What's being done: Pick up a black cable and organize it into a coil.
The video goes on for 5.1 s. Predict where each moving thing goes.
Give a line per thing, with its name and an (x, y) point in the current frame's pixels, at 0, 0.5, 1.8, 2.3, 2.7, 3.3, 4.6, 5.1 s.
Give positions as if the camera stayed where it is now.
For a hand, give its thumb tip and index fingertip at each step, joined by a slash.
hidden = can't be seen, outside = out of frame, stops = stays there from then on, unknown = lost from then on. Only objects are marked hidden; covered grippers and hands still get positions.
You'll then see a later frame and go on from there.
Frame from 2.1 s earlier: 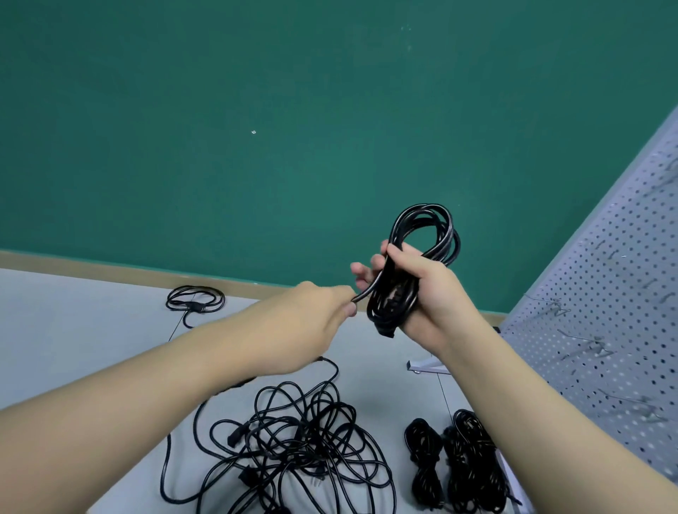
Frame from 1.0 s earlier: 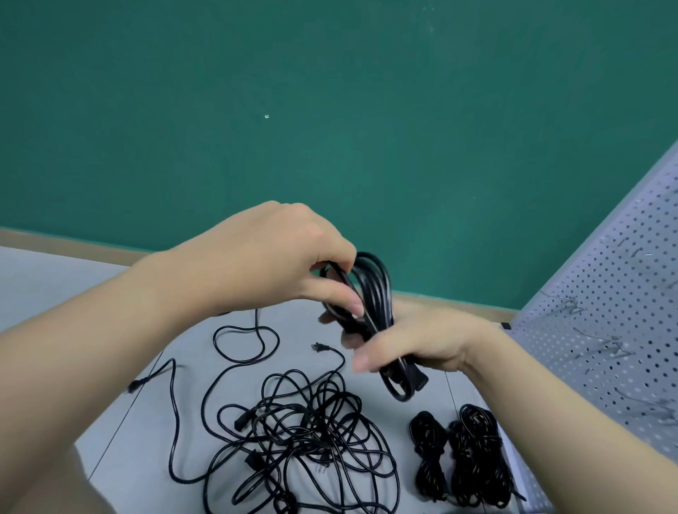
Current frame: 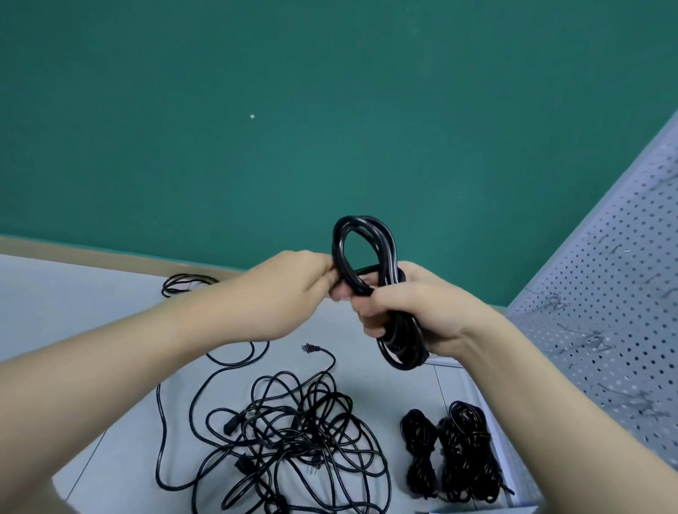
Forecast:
coiled black power cable: (387, 281) (356, 292) (273, 378) (349, 265) (359, 246) (367, 254) (342, 266) (348, 273)
left hand: (334, 272)/(332, 299) (357, 306)/(307, 324) (342, 366)/(302, 342) (332, 244)/(311, 279) (336, 232)/(336, 261) (345, 228)/(343, 243) (300, 252)/(316, 256) (315, 253)/(326, 254)
right hand: (360, 313)/(343, 304) (329, 318)/(333, 296) (264, 410)/(290, 405) (310, 289)/(333, 314) (342, 251)/(332, 256) (345, 252)/(350, 267) (325, 258)/(326, 245) (333, 266)/(326, 271)

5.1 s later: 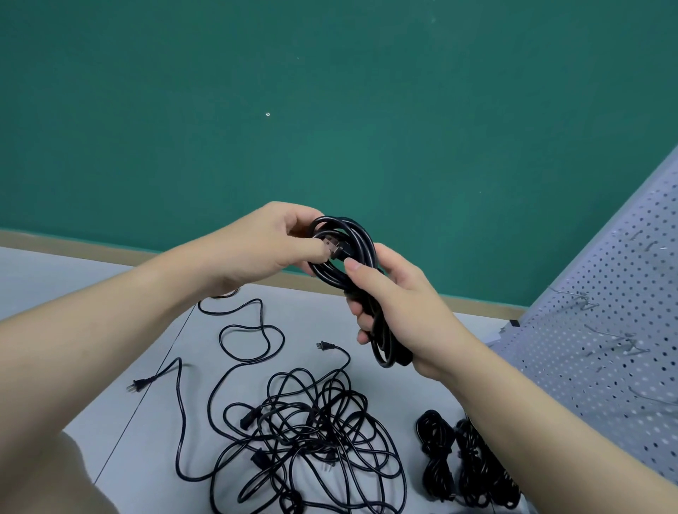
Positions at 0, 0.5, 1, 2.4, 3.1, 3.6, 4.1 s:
coiled black power cable: (362, 270) (370, 282) (375, 272) (377, 278) (423, 278) (441, 291) (472, 349)
left hand: (329, 250)/(340, 251) (323, 236)/(348, 223) (334, 222)/(330, 205) (379, 228)/(360, 233) (419, 263)/(387, 250) (433, 284)/(412, 282) (456, 333)/(448, 342)
right hand: (347, 263)/(340, 268) (355, 253)/(343, 260) (362, 247)/(350, 246) (377, 241)/(344, 261) (431, 240)/(394, 274) (444, 251)/(409, 271) (476, 318)/(455, 335)

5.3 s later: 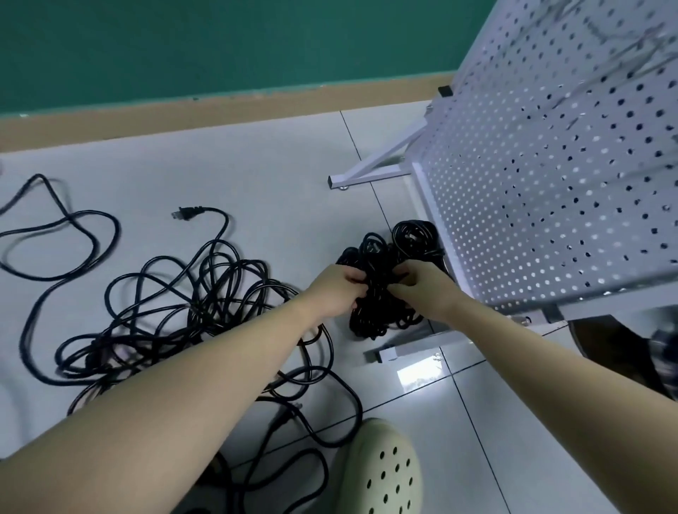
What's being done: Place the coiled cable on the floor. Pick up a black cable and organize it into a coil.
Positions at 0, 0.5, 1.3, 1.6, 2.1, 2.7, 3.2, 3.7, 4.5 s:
coiled black power cable: (376, 286) (385, 299) stops
long black power cable: (74, 273) (74, 273) (179, 280) (43, 70) outside outside outside outside outside
left hand: (362, 288)/(362, 276) (177, 280)/(188, 283) (109, 305)/(90, 314) unknown
right hand: (391, 285)/(391, 275) (341, 257)/(341, 270) (181, 332)/(184, 291) outside unknown

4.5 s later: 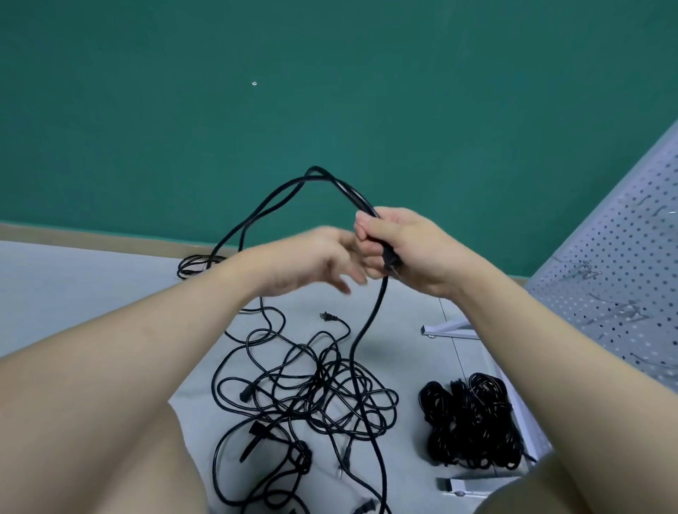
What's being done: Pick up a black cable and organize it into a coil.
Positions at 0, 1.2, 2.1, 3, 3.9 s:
long black power cable: (366, 207) (402, 255) (336, 244) (300, 222) (298, 236)
left hand: (356, 280)/(376, 266) (389, 313)/(375, 339) (325, 310)/(317, 321) (277, 130)/(291, 148) (281, 136)/(292, 161)
right hand: (354, 217)/(365, 235) (423, 178)/(403, 202) (353, 182)/(341, 209) (281, 300)/(281, 316) (288, 318)/(290, 334)

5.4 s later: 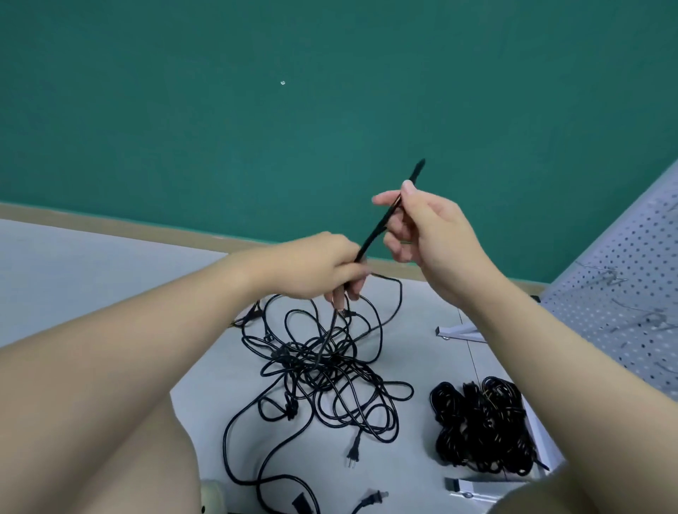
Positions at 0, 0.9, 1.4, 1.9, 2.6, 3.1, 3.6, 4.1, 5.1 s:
long black power cable: (376, 233) (422, 224) (381, 207) (392, 217) (383, 240) (349, 230) (367, 236) (323, 223) (352, 248)
left hand: (363, 266)/(351, 286) (402, 274)/(379, 301) (346, 160)/(363, 178) (377, 277)/(341, 310) (345, 243)/(360, 247) (354, 176)/(360, 200) (346, 315)/(361, 318) (298, 166)/(303, 186) (353, 256)/(342, 272)
right hand: (399, 195)/(377, 214) (457, 160)/(435, 177) (370, 237)/(373, 264) (416, 174)/(397, 196) (387, 195)/(387, 231) (345, 237)/(331, 275) (377, 169)/(371, 205) (320, 226)/(304, 298) (353, 222)/(348, 245)

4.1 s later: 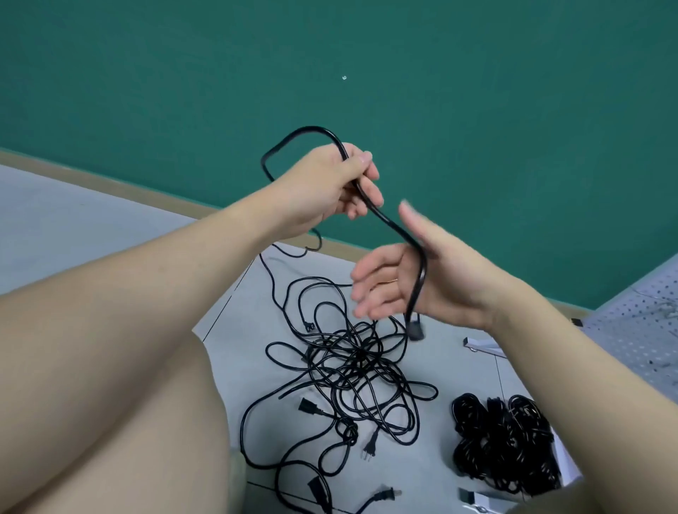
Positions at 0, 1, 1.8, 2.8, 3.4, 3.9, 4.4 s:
long black power cable: (381, 215) (408, 242) (429, 184) (448, 186) (484, 225) (461, 269) (417, 254)
left hand: (365, 157)/(368, 178) (409, 250)/(395, 265) (407, 235)/(382, 254) (427, 236)/(432, 241) (436, 260)/(407, 293) (400, 228)/(382, 237) (425, 224)/(402, 227)
right hand: (387, 216)/(360, 285) (411, 218)/(405, 239) (469, 163)/(441, 189) (474, 214)/(436, 225) (485, 209)/(478, 221) (477, 211)/(448, 224) (403, 233)/(375, 261)

